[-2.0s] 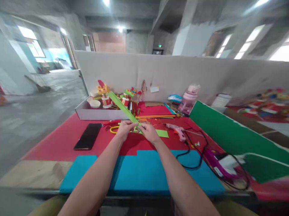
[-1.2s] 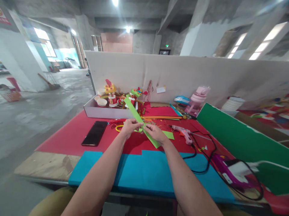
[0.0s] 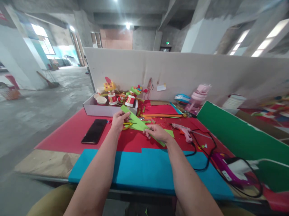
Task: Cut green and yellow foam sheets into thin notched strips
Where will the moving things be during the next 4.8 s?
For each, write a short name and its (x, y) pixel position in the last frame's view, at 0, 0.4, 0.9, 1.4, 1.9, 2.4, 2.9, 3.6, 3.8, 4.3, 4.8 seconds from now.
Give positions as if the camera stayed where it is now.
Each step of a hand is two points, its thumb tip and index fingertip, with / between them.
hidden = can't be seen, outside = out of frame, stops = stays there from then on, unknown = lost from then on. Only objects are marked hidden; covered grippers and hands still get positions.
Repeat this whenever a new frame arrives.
long lime green strip: (143, 126) (143, 126) (135, 112) (147, 120) (145, 118) (143, 118) (142, 118) (136, 112) (138, 113) (140, 115) (142, 112)
left hand: (131, 112)/(128, 116) (123, 106)/(124, 112) (135, 112)/(134, 115) (146, 118)/(144, 121) (145, 118)/(139, 120) (143, 118)/(137, 120) (142, 118)/(137, 120) (135, 114)/(131, 115) (136, 114)/(132, 115) (138, 115)/(135, 117) (131, 111)/(131, 115)
right hand: (144, 130)/(145, 134) (145, 130)/(147, 135) (153, 116)/(151, 116) (147, 117)/(144, 126) (151, 117)/(149, 125) (155, 116)/(153, 124) (161, 115)/(157, 123) (167, 114)/(164, 116) (159, 116)/(159, 118) (164, 113)/(162, 119) (176, 115)/(169, 117)

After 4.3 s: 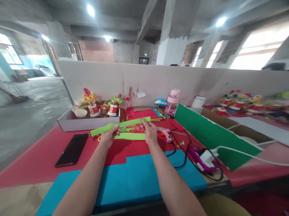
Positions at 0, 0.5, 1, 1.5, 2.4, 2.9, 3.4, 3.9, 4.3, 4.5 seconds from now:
long lime green strip: (121, 125) (123, 121) (137, 128) (132, 127) (126, 125) (115, 118) (138, 131) (141, 130) (143, 129) (147, 127)
left hand: (119, 125)/(116, 127) (111, 121)/(113, 125) (126, 128)/(127, 133) (122, 126)/(121, 135) (118, 125)/(116, 133) (109, 121)/(109, 127) unknown
right hand: (143, 120)/(142, 125) (154, 120)/(148, 122) (129, 127)/(130, 135) (134, 124)/(136, 135) (149, 119)/(148, 129) (146, 120)/(145, 128) (127, 128)/(130, 139) (131, 126)/(132, 138) (133, 126)/(134, 136) (139, 123)/(139, 133)

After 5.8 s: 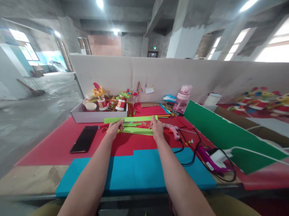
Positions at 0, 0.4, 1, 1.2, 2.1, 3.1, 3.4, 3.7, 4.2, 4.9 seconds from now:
long lime green strip: (131, 119) (130, 119) (132, 125) (131, 130) (138, 134) (137, 133) (137, 133) (136, 133) (134, 136) (133, 140)
left hand: (124, 118)/(121, 127) (124, 119)/(121, 127) (116, 121)/(116, 125) (114, 128)/(113, 134) (121, 133)/(121, 140) (119, 132)/(119, 137) (118, 132)/(118, 136) (118, 132)/(118, 137) (119, 135)/(120, 128) (124, 141)/(127, 139)
right hand: (152, 115)/(152, 124) (155, 115)/(154, 123) (153, 120)/(153, 128) (158, 127)/(160, 134) (135, 138)/(132, 130) (137, 135)/(135, 132) (137, 135)/(134, 130) (137, 134)/(135, 133) (138, 137)/(138, 139) (137, 138)/(134, 139)

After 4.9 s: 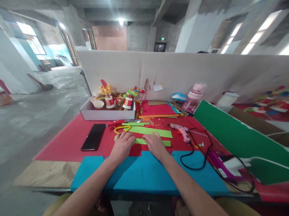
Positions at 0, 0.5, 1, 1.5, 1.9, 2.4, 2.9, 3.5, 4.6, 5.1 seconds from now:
long lime green strip: (142, 141) (142, 143) (141, 143) (141, 143) (141, 143) (140, 142) (141, 143) (140, 139) (148, 125) (147, 127)
left hand: (132, 142)/(135, 139) (133, 145)/(133, 146) (135, 144)/(134, 147) (134, 142)/(134, 144) (135, 141)/(134, 144) (135, 142)/(134, 140) (133, 141)/(133, 142) (134, 136)/(136, 137) (141, 120)/(144, 122) (142, 122)/(144, 123)
right hand: (146, 139)/(143, 140) (145, 140)/(143, 141) (142, 145)/(142, 145) (144, 142)/(145, 144) (144, 141)/(145, 143) (143, 142)/(145, 141) (144, 142)/(144, 142) (139, 136)/(139, 138) (146, 124)/(146, 126) (145, 126)/(146, 128)

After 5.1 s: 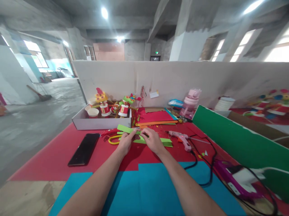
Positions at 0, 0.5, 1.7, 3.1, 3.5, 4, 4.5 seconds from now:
long lime green strip: (143, 136) (143, 136) (157, 136) (155, 137) (158, 140) (162, 143) (162, 144)
left hand: (137, 130)/(140, 131) (140, 133)/(140, 135) (134, 134)/(136, 132) (134, 133)/(133, 133) (139, 136)/(138, 136) (140, 136)/(137, 131) (138, 134)/(137, 135)
right hand: (141, 134)/(142, 137) (141, 134)/(142, 137) (148, 133)/(146, 135) (144, 136)/(143, 134) (141, 137)/(139, 136) stops

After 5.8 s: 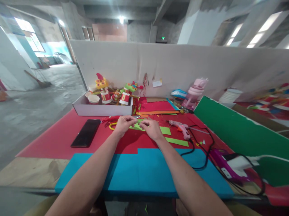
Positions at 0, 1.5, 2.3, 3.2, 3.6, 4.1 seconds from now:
long lime green strip: (162, 136) (157, 133) (155, 133) (153, 132) (151, 129) (151, 129)

